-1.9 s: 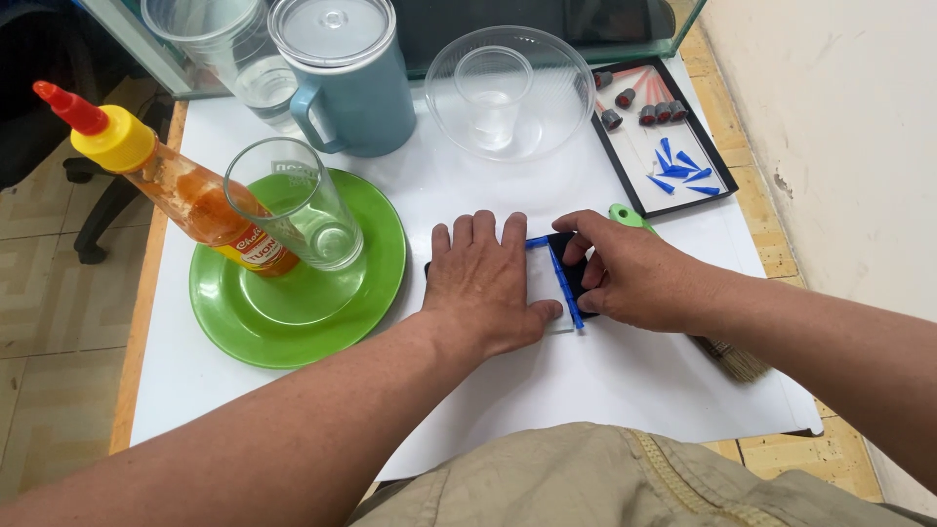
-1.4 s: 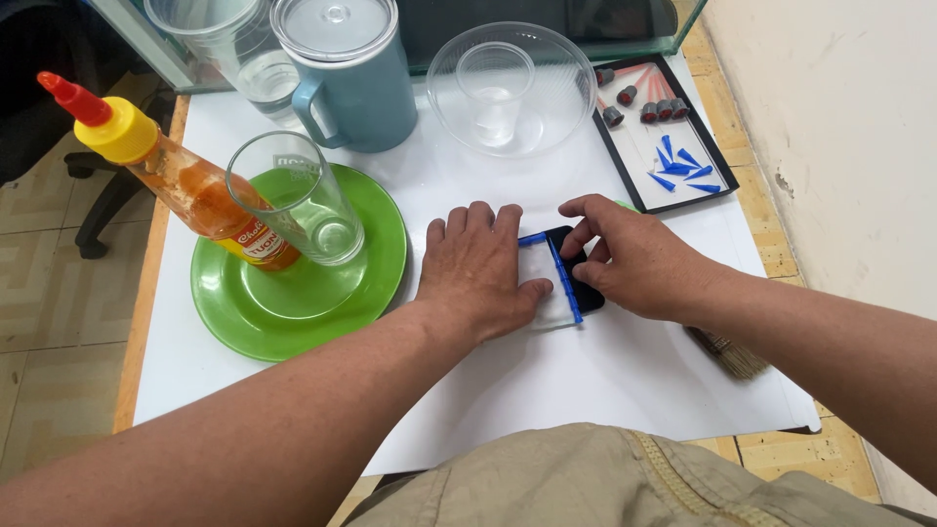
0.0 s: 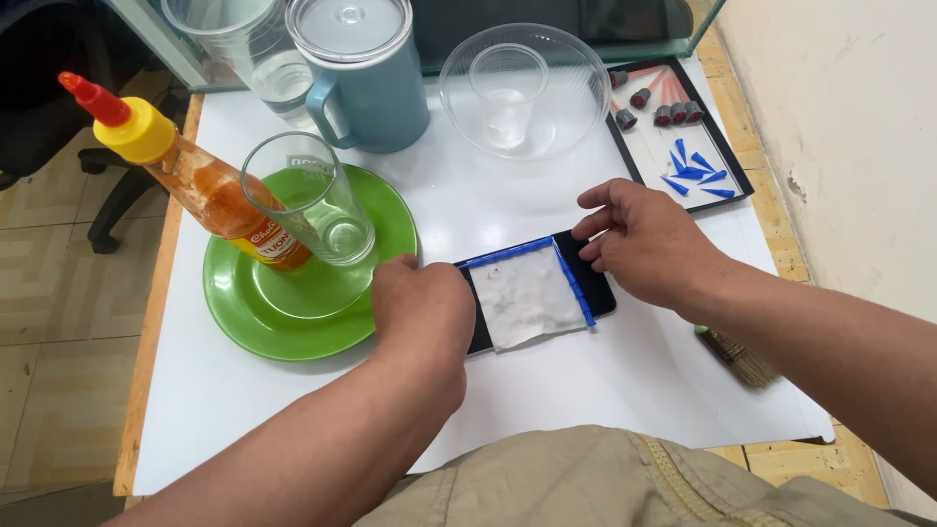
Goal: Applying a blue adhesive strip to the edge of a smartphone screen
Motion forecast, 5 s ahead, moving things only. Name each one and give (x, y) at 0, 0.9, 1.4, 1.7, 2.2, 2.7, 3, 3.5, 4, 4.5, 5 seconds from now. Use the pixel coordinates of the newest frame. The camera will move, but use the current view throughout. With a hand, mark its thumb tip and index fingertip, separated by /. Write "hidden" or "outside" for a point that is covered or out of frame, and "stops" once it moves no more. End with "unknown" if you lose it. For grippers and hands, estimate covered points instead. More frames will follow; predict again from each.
left hand: (442, 301)/(405, 259) (469, 287)/(429, 270) (472, 280)/(429, 266) (467, 284)/(419, 270) (489, 296)/(488, 256) (516, 314)/(513, 274) (502, 257)/(503, 243) (522, 248)/(512, 237) (521, 246)/(514, 232) stops
right hand: (610, 244)/(584, 209) (595, 254)/(573, 208) (594, 254)/(572, 208) (614, 243)/(591, 205) (572, 284)/(590, 291) (575, 283)/(591, 297) (575, 279)/(586, 292) stops

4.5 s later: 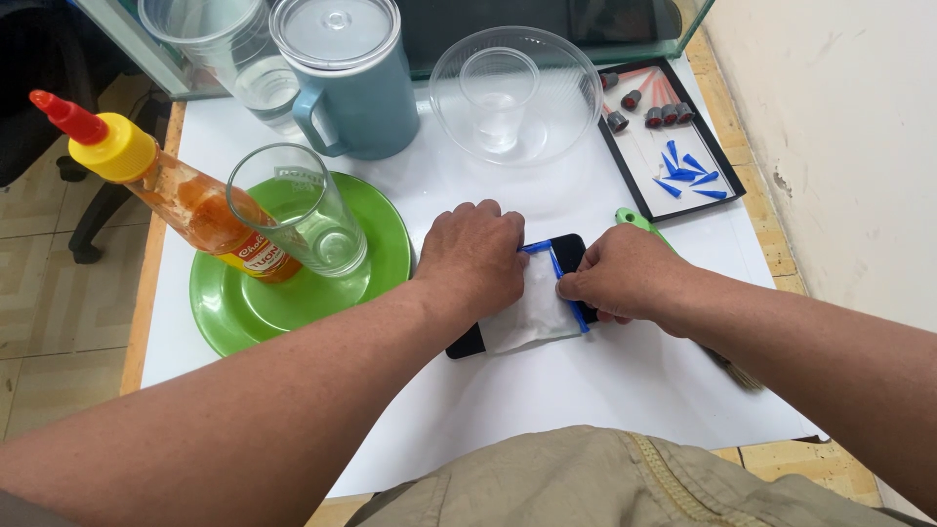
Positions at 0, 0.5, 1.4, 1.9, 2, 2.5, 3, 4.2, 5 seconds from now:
left hand: (517, 253)/(511, 237) (517, 253)/(510, 234) (434, 314)/(445, 301) (461, 275)/(457, 260) (462, 275)/(457, 266) (463, 269)/(459, 268) (462, 272)/(459, 249) (488, 335)/(536, 320) (574, 251)/(568, 263)
right hand: (571, 290)/(578, 302) (566, 292)/(579, 300) (613, 252)/(606, 249) (584, 241)/(564, 224) (586, 239)/(561, 224) (584, 243)/(558, 230) (602, 237)/(570, 220) (684, 192)/(689, 191) (582, 284)/(598, 283)

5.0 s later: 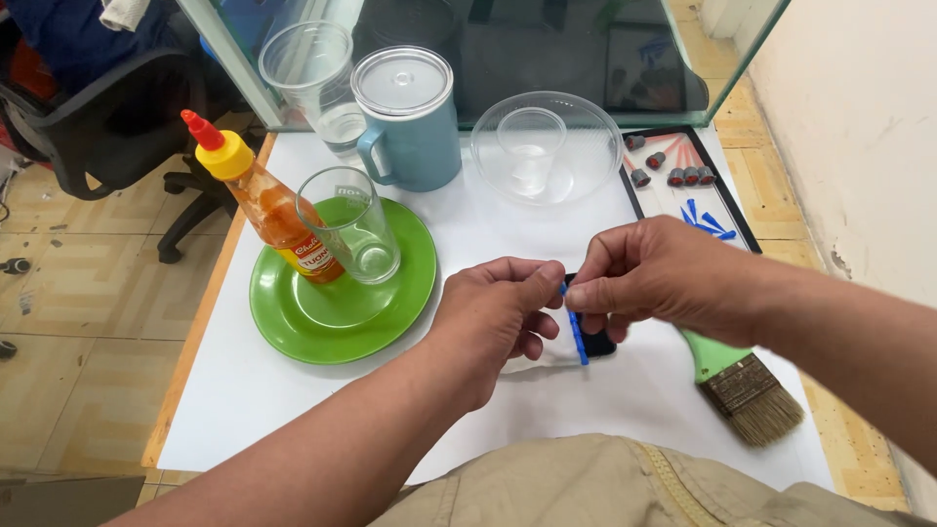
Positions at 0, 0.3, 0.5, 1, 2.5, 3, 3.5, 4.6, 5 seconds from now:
blue strip of nested plastic tips: (565, 291) (520, 291) (507, 295) (524, 281) (560, 259) (548, 272) (518, 269) (553, 272) (549, 264)
left hand: (562, 271)/(558, 283) (520, 262)/(511, 281) (504, 271)/(497, 284) (514, 257)/(513, 270) (557, 269)/(551, 265) (537, 287)/(543, 279) (515, 284)/(521, 278) (547, 279)/(554, 281) (540, 271)/(548, 273)
right hand: (569, 302)/(584, 303) (696, 239)/(696, 225) (693, 229)/(693, 236) (682, 185)/(683, 199) (567, 254)/(570, 266) (605, 243)/(597, 229) (716, 251)/(727, 250) (562, 261)/(549, 278) (582, 258)/(575, 257)

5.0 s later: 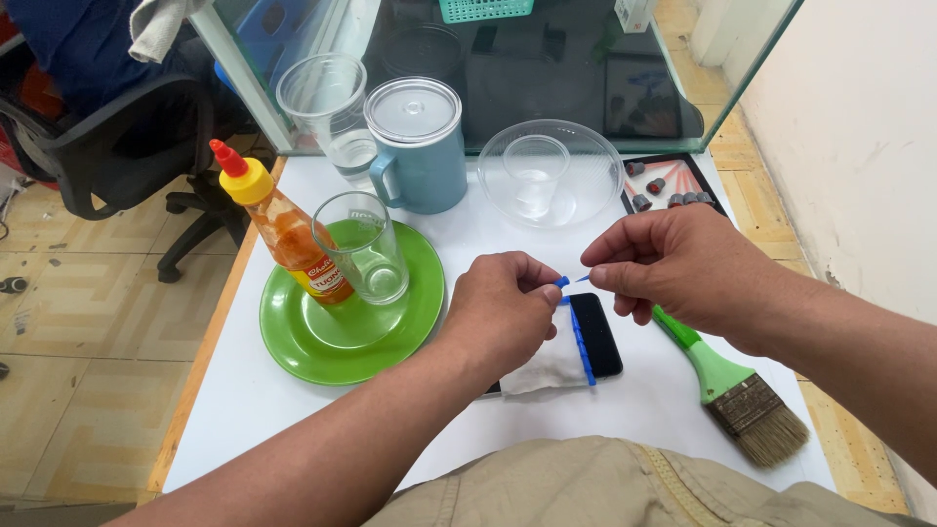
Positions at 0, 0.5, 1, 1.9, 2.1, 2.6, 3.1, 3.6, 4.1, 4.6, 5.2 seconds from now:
blue strip of nested plastic tips: (561, 283) (563, 289) (572, 303) (557, 283) (563, 286) (571, 296) (564, 306) (566, 290) (559, 291) (567, 296) (575, 297)
small blue plastic cone tip: (583, 278) (582, 280) (579, 302) hidden hidden hidden hidden hidden hidden hidden hidden
small blue plastic cone tip: hidden hidden hidden (655, 224) (595, 249) (583, 275) hidden hidden hidden hidden hidden
small blue plastic cone tip: hidden hidden hidden hidden hidden hidden hidden (714, 259) (655, 231) (590, 281) (586, 289)
left hand: (552, 290)/(560, 291) (552, 296)/(561, 297) (580, 321)/(597, 299) (555, 301)/(568, 294) (562, 301)/(573, 300) (567, 311)/(582, 308) (570, 314)/(580, 322) (559, 308)/(571, 310) (553, 309)/(565, 312) (560, 314)/(572, 318) (562, 313)/(576, 312)
right hand: (593, 277)/(586, 276) (593, 281)/(589, 281) (576, 290)/(597, 291) (667, 223)/(668, 235) (608, 242)/(604, 260) (593, 262)/(588, 283) (581, 298)/(573, 279) (732, 257)/(718, 260) (666, 233)/(666, 242) (599, 268)/(590, 287) (593, 281)/(584, 292)

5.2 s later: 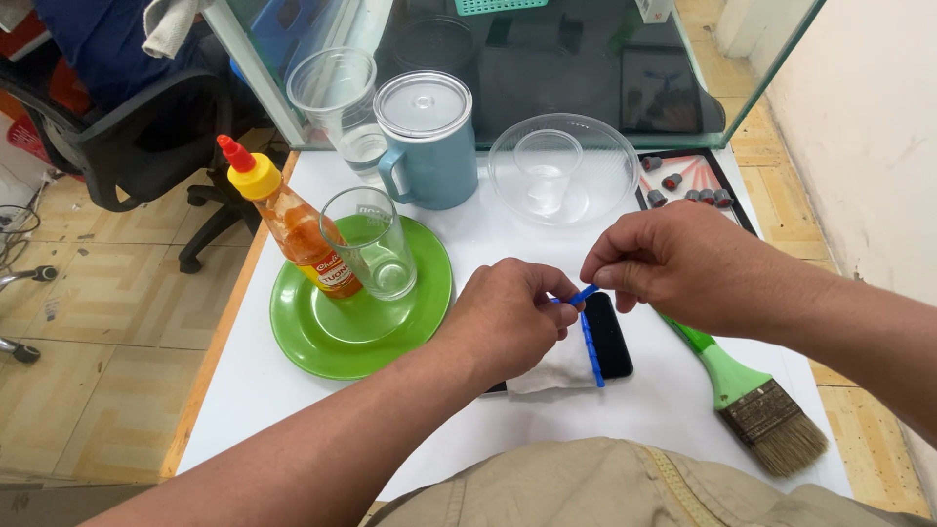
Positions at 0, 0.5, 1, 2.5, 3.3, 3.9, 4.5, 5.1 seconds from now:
blue strip of nested plastic tips: (580, 296) (581, 280) (568, 280) (556, 363) (554, 371) (559, 372) (562, 350) (564, 304)
small blue plastic cone tip: hidden (691, 245) (681, 221) hidden hidden hidden hidden hidden
left hand: (566, 312)/(581, 311) (565, 304)/(577, 306) (552, 306)/(567, 306) (518, 366)/(522, 367) (519, 373)/(521, 370) (525, 376)/(524, 368) (528, 357)/(532, 351) (535, 326)/(540, 321)
right hand: (599, 280)/(589, 291) (698, 232)/(684, 231) (686, 222)/(681, 226) (599, 358)/(584, 347) (591, 363)/(581, 360) (633, 338)/(612, 334) (633, 326)/(610, 322) (580, 267)/(555, 285)

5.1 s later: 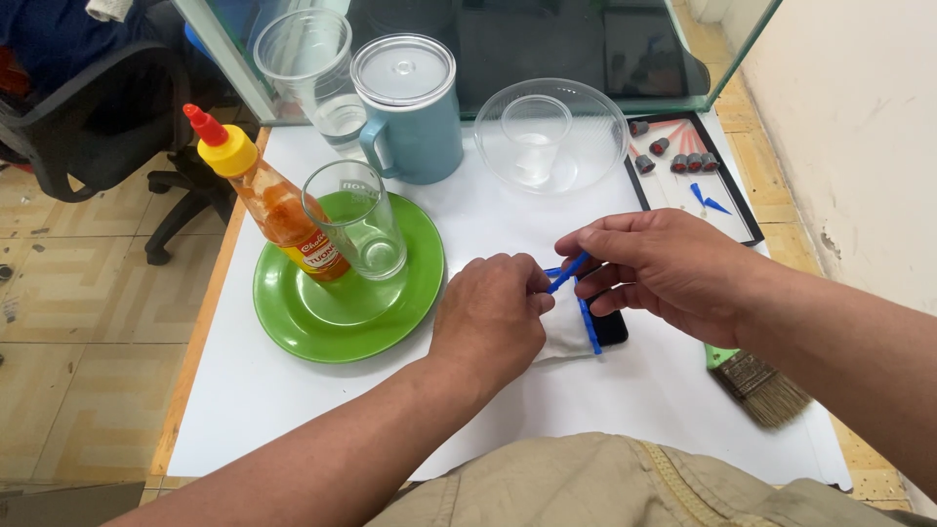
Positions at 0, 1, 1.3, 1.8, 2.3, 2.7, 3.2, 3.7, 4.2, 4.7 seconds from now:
blue strip of nested plastic tips: (565, 275) (512, 312) (517, 302) (537, 318) (547, 333) (546, 340) (552, 349) stops
left hand: (536, 300)/(540, 294) (533, 318)/(531, 313) (539, 313)/(534, 300) (530, 324)/(535, 309) (519, 338)/(523, 329) (513, 347)/(519, 335) (527, 360)/(522, 343) (531, 356)/(524, 336) (522, 350)/(521, 337) (521, 355)/(524, 342)
right hand: (582, 236)/(555, 257) (498, 272)/(502, 299) (586, 318)/(570, 302) (587, 311)/(575, 309) (584, 331)/(570, 325) (615, 295)/(601, 287) (607, 312)/(597, 311) stops

